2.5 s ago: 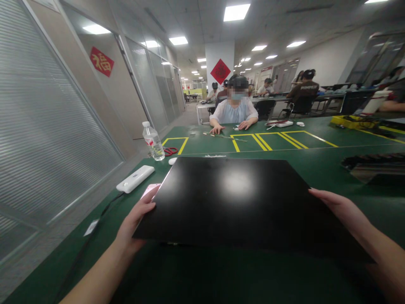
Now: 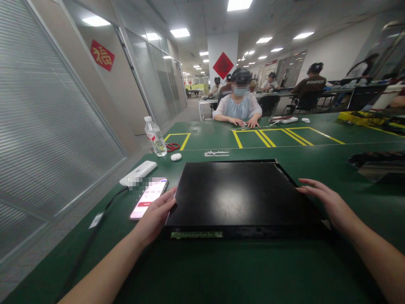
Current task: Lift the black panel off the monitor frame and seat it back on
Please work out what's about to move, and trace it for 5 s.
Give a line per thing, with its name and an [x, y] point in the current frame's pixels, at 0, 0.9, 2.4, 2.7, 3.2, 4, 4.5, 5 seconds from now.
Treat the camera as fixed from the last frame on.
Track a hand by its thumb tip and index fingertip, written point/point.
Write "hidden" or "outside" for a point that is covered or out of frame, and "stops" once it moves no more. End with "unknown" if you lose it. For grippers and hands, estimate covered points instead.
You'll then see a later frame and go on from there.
left hand: [180, 199]/[181, 187] [181, 206]/[182, 190] [182, 202]/[184, 188] [181, 205]/[182, 189] [180, 204]/[181, 190] [181, 206]/[180, 193] [182, 208]/[181, 195] [183, 210]/[181, 196]
right hand: [304, 184]/[297, 184] [302, 186]/[297, 186] [296, 191]/[293, 188] stops

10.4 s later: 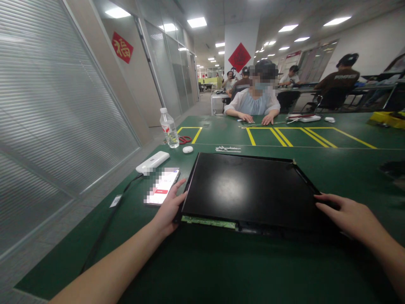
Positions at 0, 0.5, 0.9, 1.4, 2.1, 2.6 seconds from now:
left hand: [191, 192]/[185, 181] [195, 196]/[190, 181] [197, 195]/[196, 187] [193, 194]/[197, 187] [192, 194]/[193, 186] [196, 196]/[199, 181]

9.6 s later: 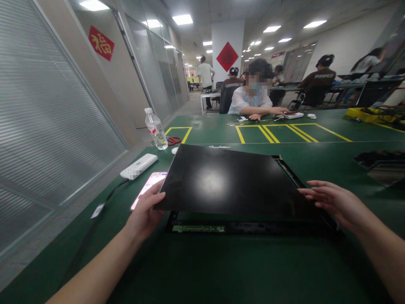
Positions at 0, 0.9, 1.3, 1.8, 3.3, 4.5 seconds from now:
flat black panel: [229, 181] [236, 185] [237, 185] [236, 186] [237, 186] [238, 188]
left hand: [169, 192]/[175, 177] [181, 198]/[185, 183] [183, 199]/[188, 185] [185, 201]/[184, 184] [185, 201]/[184, 186] [185, 205]/[185, 191]
right hand: [311, 189]/[309, 183] [312, 189]/[312, 187] [307, 191]/[308, 191] [308, 191]/[306, 193] [310, 184]/[303, 185] [311, 183]/[303, 188]

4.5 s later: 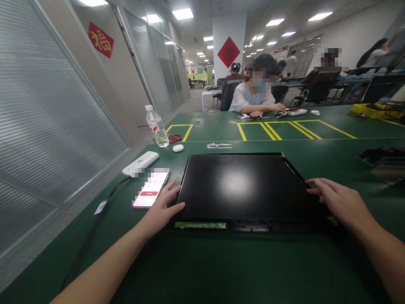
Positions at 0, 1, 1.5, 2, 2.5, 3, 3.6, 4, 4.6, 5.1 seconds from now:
left hand: [187, 202]/[186, 188] [187, 203]/[188, 189] [186, 203]/[187, 189] [186, 205]/[187, 190] [185, 204]/[186, 186] [182, 200]/[181, 190] [178, 196]/[184, 185] [180, 193]/[179, 181] stops
right hand: [315, 180]/[307, 185] [315, 182]/[307, 187] [313, 182]/[306, 187] [313, 183]/[306, 188] [313, 182]/[307, 188] [313, 189]/[313, 190] [308, 193]/[310, 192] stops

